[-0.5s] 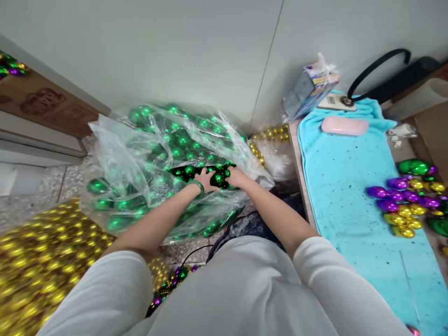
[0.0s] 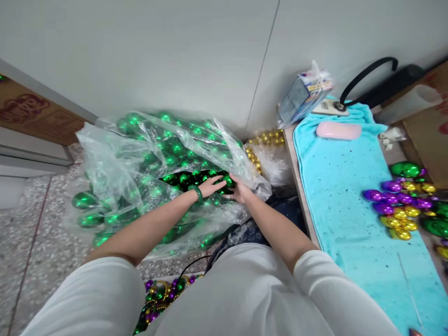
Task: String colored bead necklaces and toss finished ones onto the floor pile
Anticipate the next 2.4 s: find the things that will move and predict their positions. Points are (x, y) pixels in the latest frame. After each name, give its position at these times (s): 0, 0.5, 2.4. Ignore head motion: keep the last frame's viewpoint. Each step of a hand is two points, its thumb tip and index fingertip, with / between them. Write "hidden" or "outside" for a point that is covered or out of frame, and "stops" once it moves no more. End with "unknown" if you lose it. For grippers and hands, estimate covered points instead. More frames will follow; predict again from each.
left hand: (227, 183)/(224, 177) (228, 176)/(223, 173) outside
right hand: (229, 175)/(226, 176) (227, 177)/(226, 174) outside

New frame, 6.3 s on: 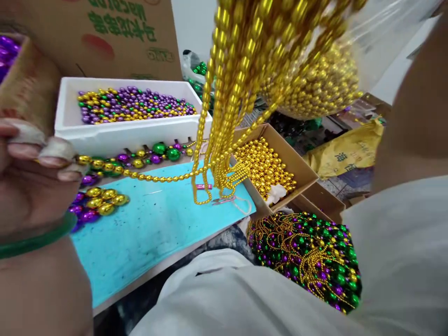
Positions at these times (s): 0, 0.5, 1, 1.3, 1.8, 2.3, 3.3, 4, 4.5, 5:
long gold bead strand: hidden (200, 188) (203, 186) (202, 186) (199, 188) (206, 186) (206, 186) (211, 186) stops
crumpled white tissue: (276, 194) (276, 194) (276, 194) (276, 194) (276, 194) (276, 194) (276, 194) (276, 194) (270, 198) (266, 200)

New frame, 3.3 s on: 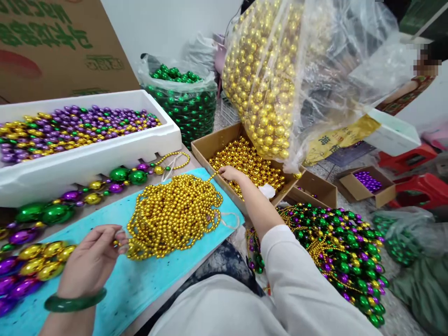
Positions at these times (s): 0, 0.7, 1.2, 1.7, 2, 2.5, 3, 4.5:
crumpled white tissue: (267, 191) (267, 191) (260, 202) (256, 205) (253, 208) (256, 204) (258, 199) (255, 193)
right hand: (224, 175)/(220, 177) (95, 233)/(80, 249) (264, 203)/(262, 187) (254, 215)/(254, 212) (255, 214)/(251, 208) (252, 212)/(252, 211) (258, 200)/(257, 198) (256, 192)/(255, 194)

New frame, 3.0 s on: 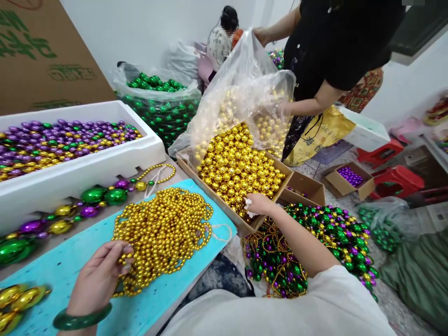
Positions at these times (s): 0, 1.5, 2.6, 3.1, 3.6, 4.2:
crumpled white tissue: (249, 207) (246, 201) (246, 198) (248, 196) (280, 170) (281, 166)
left hand: (127, 245)/(126, 245) (130, 242)/(129, 242) (130, 241)/(129, 242) (130, 240)/(130, 241) (130, 240)/(129, 241) (136, 237)/(132, 239)
right hand: (248, 208)/(248, 205) (246, 200)/(245, 201) (246, 198)/(243, 197) (247, 196)/(245, 195) (280, 166)/(280, 165) (281, 161)/(284, 163)

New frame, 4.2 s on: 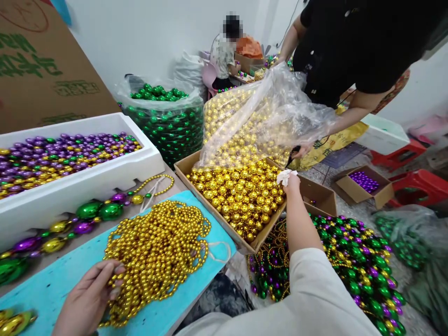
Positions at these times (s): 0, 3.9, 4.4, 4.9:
crumpled white tissue: (285, 176) (258, 155) (247, 165) (224, 183)
right hand: (285, 170)/(288, 172) (254, 154)/(252, 155) (247, 165)/(245, 164) (223, 184)/(223, 181)

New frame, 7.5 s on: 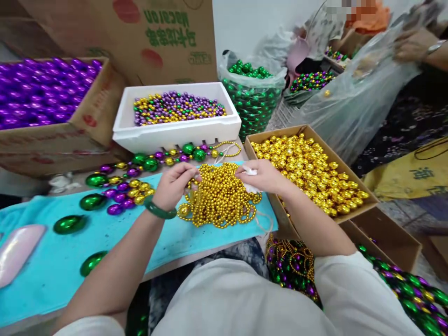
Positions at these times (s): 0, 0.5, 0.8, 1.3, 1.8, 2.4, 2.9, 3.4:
long gold bead strand: (221, 196) (207, 206) (214, 202) (220, 195) (224, 195) (216, 200) (213, 197) (219, 197)
crumpled white tissue: (251, 180) (230, 182) (264, 177) (322, 219) (296, 216) (305, 221) stops
left hand: (197, 170)/(196, 175) (188, 180)/(188, 184) (183, 192)/(185, 195) (197, 192)/(195, 194) (199, 184)/(196, 187) (193, 178)/(193, 182) (191, 173)/(190, 176) (192, 174)/(191, 177)
right hand: (239, 175)/(238, 179) (218, 169)/(225, 174) (266, 147)/(263, 163) (318, 210)/(319, 210) (292, 214)/(298, 214) (220, 206)/(212, 176) (177, 223)/(176, 221) (299, 189)/(303, 177)

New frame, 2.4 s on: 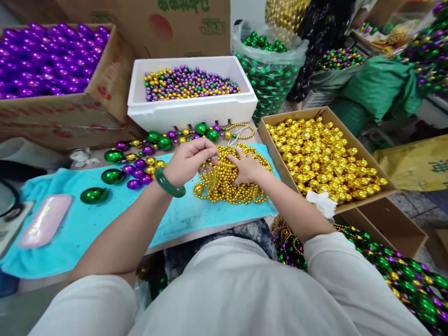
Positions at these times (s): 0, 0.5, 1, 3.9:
long gold bead strand: (232, 177) (233, 172) (238, 173) (326, 140)
left hand: (216, 150)/(215, 156) (213, 146)/(210, 151) (213, 148)/(212, 152) (369, 82)/(372, 87)
right hand: (234, 186)/(226, 156) (193, 199)/(192, 198) (316, 172)/(320, 159) (371, 112)/(378, 103)

